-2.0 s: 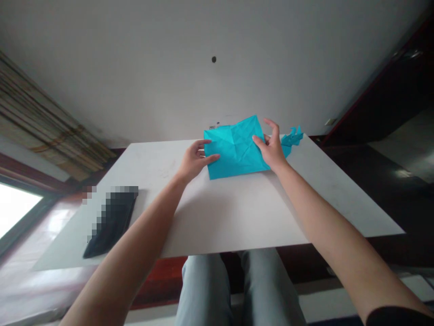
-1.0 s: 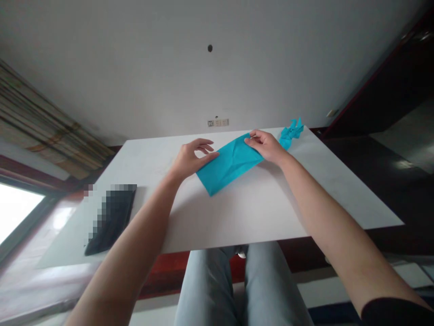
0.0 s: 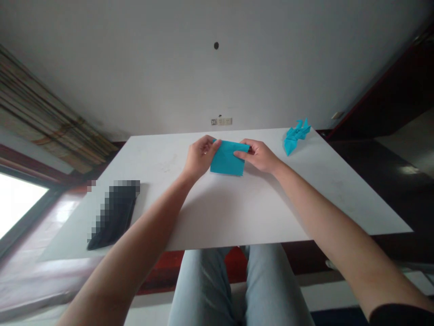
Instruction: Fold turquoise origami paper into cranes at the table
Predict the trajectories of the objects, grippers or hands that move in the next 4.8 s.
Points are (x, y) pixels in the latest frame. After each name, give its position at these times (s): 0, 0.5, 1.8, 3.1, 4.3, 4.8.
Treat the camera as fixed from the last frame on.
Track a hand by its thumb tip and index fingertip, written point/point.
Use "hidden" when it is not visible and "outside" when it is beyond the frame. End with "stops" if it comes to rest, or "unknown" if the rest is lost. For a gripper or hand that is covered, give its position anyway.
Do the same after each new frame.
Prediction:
turquoise origami paper sheet: (229, 158) (227, 158) (222, 151) (239, 155) (230, 151) (232, 158)
left hand: (221, 139)/(215, 149) (221, 138)/(213, 145) (210, 133)/(202, 143) (223, 144)/(226, 135) (226, 143)/(216, 150) (229, 147)/(221, 144)
right hand: (231, 155)/(238, 155) (234, 150)/(237, 156) (228, 160)/(237, 166) (244, 138)/(246, 143) (254, 128)/(243, 142) (238, 145)/(239, 143)

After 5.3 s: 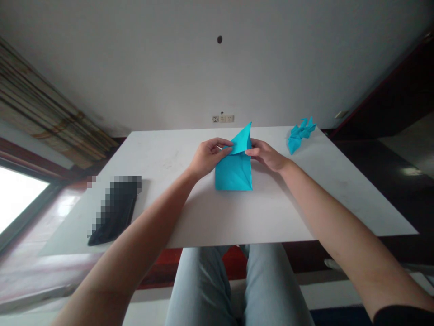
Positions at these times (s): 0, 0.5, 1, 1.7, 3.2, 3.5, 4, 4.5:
left hand: (234, 149)/(232, 148) (235, 150)/(230, 144) (238, 154)/(228, 161) (226, 139)/(228, 145) (220, 145)/(229, 144) (224, 141)/(228, 142) (228, 162)/(229, 158) (237, 178)/(229, 158)
right hand: (241, 152)/(237, 147) (241, 142)/(240, 143) (245, 135)/(254, 152) (241, 148)/(245, 124) (241, 153)/(241, 154) (240, 153)/(243, 154) (242, 157)/(240, 155) (243, 154)/(242, 150)

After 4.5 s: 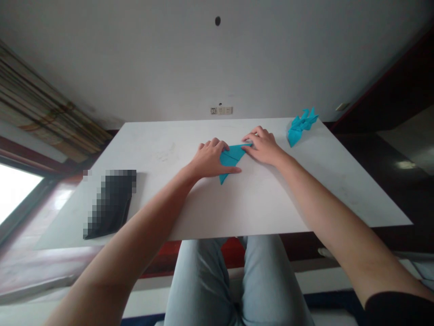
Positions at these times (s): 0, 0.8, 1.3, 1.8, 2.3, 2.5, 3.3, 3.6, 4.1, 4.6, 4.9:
turquoise origami paper sheet: (231, 158) (231, 150) (228, 133) (235, 146) (233, 146) (232, 145) (224, 144) (220, 143) (216, 149) (223, 150) (225, 154)
left hand: (236, 171)/(228, 151) (218, 155)/(227, 143) (213, 135)/(224, 125) (222, 146)/(232, 135) (221, 144)/(221, 134) (223, 142)/(221, 129) (214, 139)/(215, 130) (217, 131)/(213, 128) (221, 134)/(210, 127) (227, 142)/(223, 139) (229, 143)/(226, 138)
right hand: (242, 146)/(241, 143) (240, 138)/(246, 130) (244, 138)/(247, 113) (235, 144)/(235, 134) (241, 145)/(237, 138) (237, 147)/(236, 140) (230, 148)/(234, 141) (244, 127)/(233, 132) (231, 143)/(226, 138) (242, 125)/(235, 136) (233, 138)/(236, 145)

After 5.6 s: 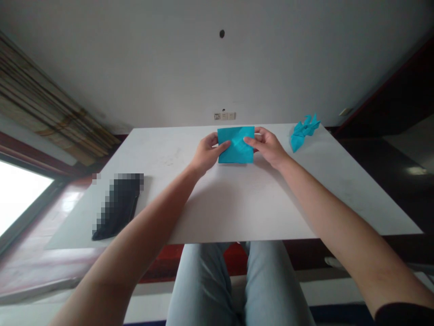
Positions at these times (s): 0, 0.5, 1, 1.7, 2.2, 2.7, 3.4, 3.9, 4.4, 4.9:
turquoise origami paper sheet: (236, 145) (240, 140) (240, 138) (238, 153) (237, 148) (240, 141) (239, 138) (240, 136) (238, 146) (236, 141)
left hand: (234, 142)/(228, 139) (228, 142)/(225, 130) (227, 139)/(228, 132) (226, 155)/(234, 145) (225, 149)/(226, 142) (231, 148)/(227, 143) (230, 138)/(218, 139) (230, 141)/(215, 139) (238, 155)/(236, 142) (228, 137)/(223, 137)
right hand: (242, 140)/(244, 136) (245, 136)/(249, 129) (244, 145)/(244, 130) (241, 153)/(241, 145) (246, 144)/(245, 142) (253, 137)/(253, 134) (256, 130)/(256, 135) (258, 129)/(259, 131) (242, 148)/(242, 142) (251, 134)/(249, 133)

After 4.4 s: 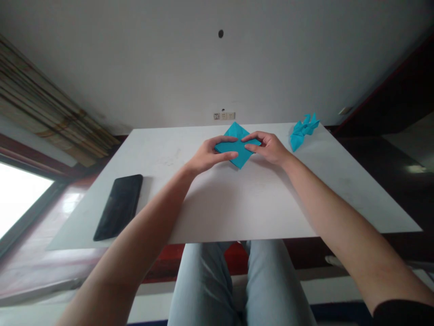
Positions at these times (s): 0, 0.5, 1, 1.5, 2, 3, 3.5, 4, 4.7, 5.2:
turquoise origami paper sheet: (237, 146) (235, 140) (237, 142) (232, 156) (233, 157) (232, 157) (235, 158) stops
left hand: (237, 154)/(236, 142) (227, 137)/(222, 136) (224, 143)/(224, 139) (231, 160)/(229, 150) (231, 162)/(230, 150) (228, 160)/(224, 131) (230, 162)/(231, 142) (233, 166)/(233, 150) (231, 169)/(224, 140) (229, 163)/(230, 148)
right hand: (242, 147)/(242, 142) (251, 133)/(249, 132) (249, 139)/(247, 137) (245, 159)/(242, 154) (246, 158)/(242, 153) (247, 165)/(242, 158) (242, 155)/(245, 154) (238, 159)/(240, 153) (237, 160)/(231, 155) (241, 155)/(235, 139)

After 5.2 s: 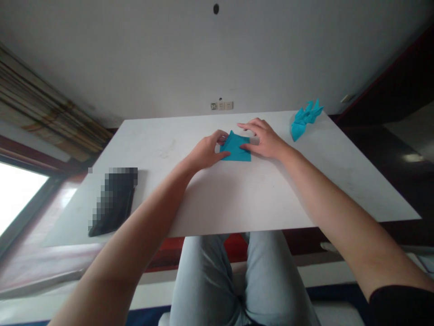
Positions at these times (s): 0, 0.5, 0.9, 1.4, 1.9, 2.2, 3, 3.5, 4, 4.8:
turquoise origami paper sheet: (235, 149) (235, 150) (235, 149) (235, 152) (234, 155) (234, 148) (239, 129) (232, 123) (232, 133) (232, 150)
left hand: (228, 155)/(228, 138) (230, 153)/(235, 151) (226, 151)/(231, 148) (235, 163)/(233, 142) (233, 163)/(223, 144) (236, 151)/(225, 147) (237, 139)/(221, 138) (231, 133)/(216, 127) (223, 139)/(223, 138) (233, 150)/(230, 154)
right hand: (240, 146)/(233, 129) (239, 150)/(234, 149) (239, 151)/(231, 140) (239, 147)/(238, 137) (236, 152)/(242, 146) (235, 147)/(243, 139) (239, 139)/(243, 132) (242, 129)/(248, 134) (242, 132)/(247, 131) (241, 149)/(244, 150)

